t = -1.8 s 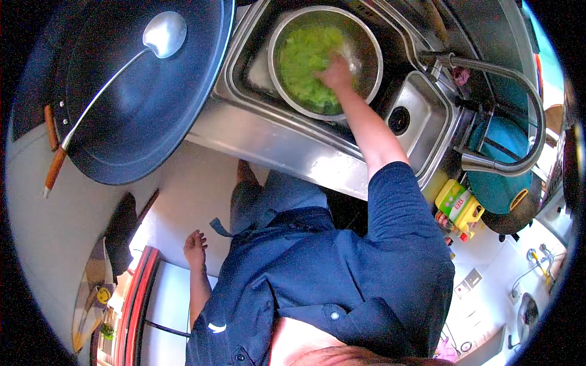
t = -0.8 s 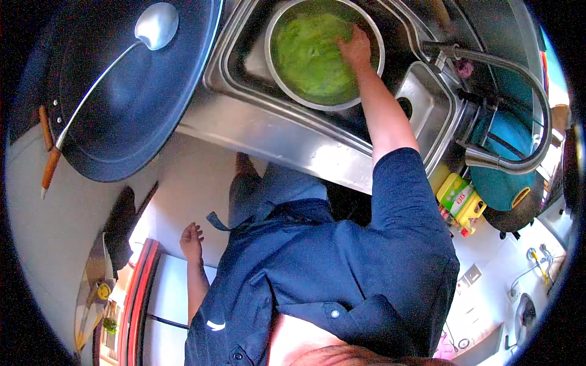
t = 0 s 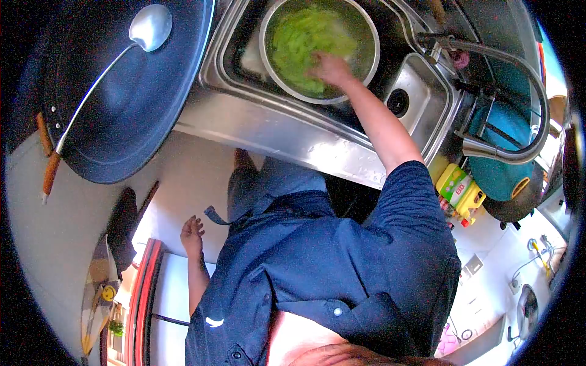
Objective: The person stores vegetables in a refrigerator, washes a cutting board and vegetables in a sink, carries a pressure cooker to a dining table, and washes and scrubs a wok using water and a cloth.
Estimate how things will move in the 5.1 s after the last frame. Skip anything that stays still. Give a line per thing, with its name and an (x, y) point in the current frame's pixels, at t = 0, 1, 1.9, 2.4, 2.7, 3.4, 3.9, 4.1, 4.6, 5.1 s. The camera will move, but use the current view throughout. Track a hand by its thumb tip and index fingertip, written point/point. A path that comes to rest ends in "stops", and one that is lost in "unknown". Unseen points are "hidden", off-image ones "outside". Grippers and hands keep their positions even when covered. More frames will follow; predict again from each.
chopped green vegetables: (307, 42) (306, 53) (313, 51) stops
steel gooseneck faucet: (541, 95) (541, 95) (541, 95) (541, 95) (541, 95) (541, 95) (541, 95) (541, 95) (504, 127) (511, 132)
left hand: (193, 220)/(195, 216) (197, 223)/(199, 220) (194, 230)/(196, 227) (193, 231)/(194, 227) (186, 224)/(188, 220) (178, 208)/(180, 206) (180, 186)/(181, 186) (184, 179)/(187, 179) (254, 173)/(252, 162) (312, 129)/(315, 120)
right hand: (307, 74)/(316, 57) (297, 44)/(306, 21) (317, 19)/(334, 6) (320, 67)/(321, 51) (369, 26)/(368, 24) (382, 71)/(380, 66) (415, 132)/(411, 128) (428, 140)/(425, 135) (445, 134)/(446, 128) (452, 139)/(455, 129)

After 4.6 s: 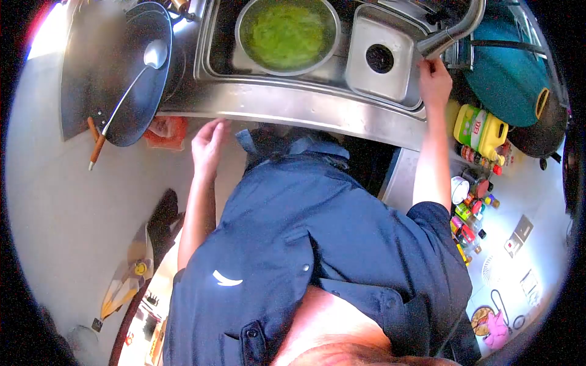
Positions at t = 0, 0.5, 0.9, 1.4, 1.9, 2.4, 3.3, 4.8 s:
steel gooseneck faucet: (474, 15) (480, 9) outside outside stops
left hand: (220, 126)/(223, 120) (243, 74)/(252, 69) (271, 33)/(280, 33) (292, 17)/(300, 20) (284, 2)/(307, 7) (300, 8)/(300, 14) (288, 3)/(302, 9) (296, 70)/(288, 65)
right hand: (424, 60)/(426, 56) (429, 60)/(431, 49) (336, 6)/outside (398, 6)/outside (289, 16)/(286, 10) (301, 4)/(294, 7) (295, 9)/(287, 12) (365, 14)/(353, 18)

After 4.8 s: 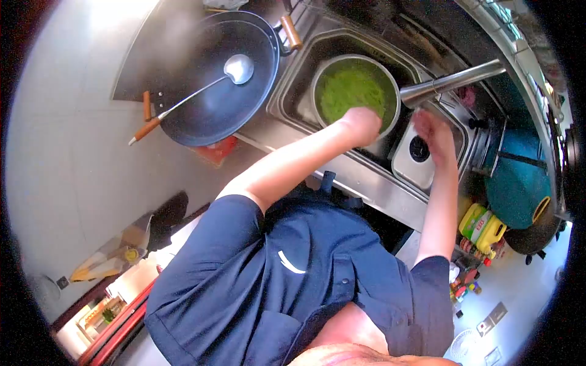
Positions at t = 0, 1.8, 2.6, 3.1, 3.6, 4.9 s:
left hand: (374, 138)/(368, 132) (416, 201)/(419, 190) (356, 285)/(357, 276) (356, 301)/(358, 295) (372, 301)/(371, 294) (382, 300)/(381, 295)
right hand: (430, 113)/(421, 112) (414, 261)/(417, 255) (290, 301)/(293, 299) (250, 285)/(249, 282) (263, 288)/(262, 286) (260, 270)/(258, 271)

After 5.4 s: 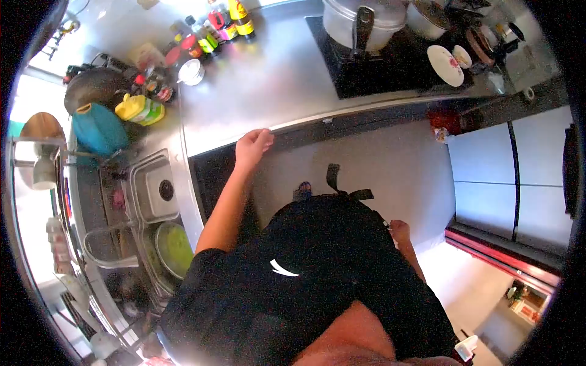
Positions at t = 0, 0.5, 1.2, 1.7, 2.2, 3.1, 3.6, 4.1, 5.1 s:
left hand: (266, 130)/(268, 133) (258, 113)/(254, 127) (380, 99)/(377, 96) (445, 132)/(444, 129) (461, 155)/(456, 155) (463, 161)/(461, 161) (467, 205)/(464, 202) (465, 202)/(462, 200) (454, 162)/(452, 160)
right hand: (389, 224)/(388, 225) (375, 204)/(374, 206) (380, 204)/(376, 207) (367, 222)/(363, 222) (363, 212)/(357, 212) (386, 224)/(380, 224) (381, 348)/(375, 345) (369, 296)/(361, 297) (381, 220)/(375, 218)

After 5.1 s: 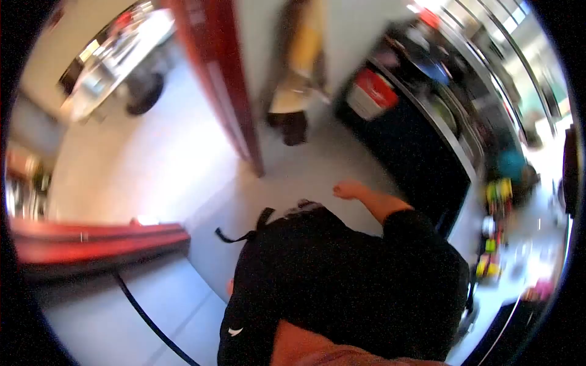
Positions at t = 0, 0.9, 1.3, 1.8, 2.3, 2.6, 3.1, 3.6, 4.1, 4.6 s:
left hand: (238, 279)/(242, 280) (249, 266)/(249, 268) (259, 261)/(262, 263) (320, 292)/(326, 291) (311, 285)/(316, 283) (312, 284)/(317, 282) (313, 281)/(317, 279) (383, 291)/(384, 289) (386, 278)/(387, 274) (399, 255)/(400, 253)
right hand: (335, 188)/(335, 188) (358, 200)/(361, 203) (372, 201)/(373, 205) outside unknown

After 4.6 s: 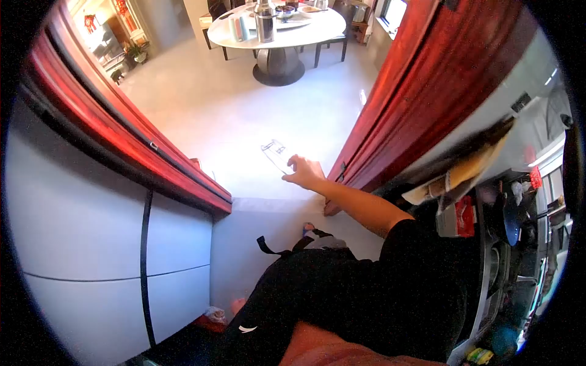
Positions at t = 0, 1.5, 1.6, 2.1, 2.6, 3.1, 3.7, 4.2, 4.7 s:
round wire steamer rack: (277, 156) (337, 62) (334, 60) (328, 59) (360, 45) hidden hidden hidden hidden
left hand: (244, 296)/(244, 300) (226, 241)/(230, 246) (228, 247)/(231, 250) (224, 248)/(227, 252) (289, 226)/(291, 227) (314, 206)/(315, 206) (355, 221)/(354, 220) (387, 230)/(388, 228) (406, 223)/(404, 223)
right hand: (283, 177)/(291, 165) (338, 77)/(336, 69) (337, 73)/(333, 67) (334, 72)/(329, 68) (365, 111)/(365, 111) (297, 96)/(300, 94) (282, 179)/(279, 179) (296, 192)/(293, 192) (308, 238)/(303, 237)

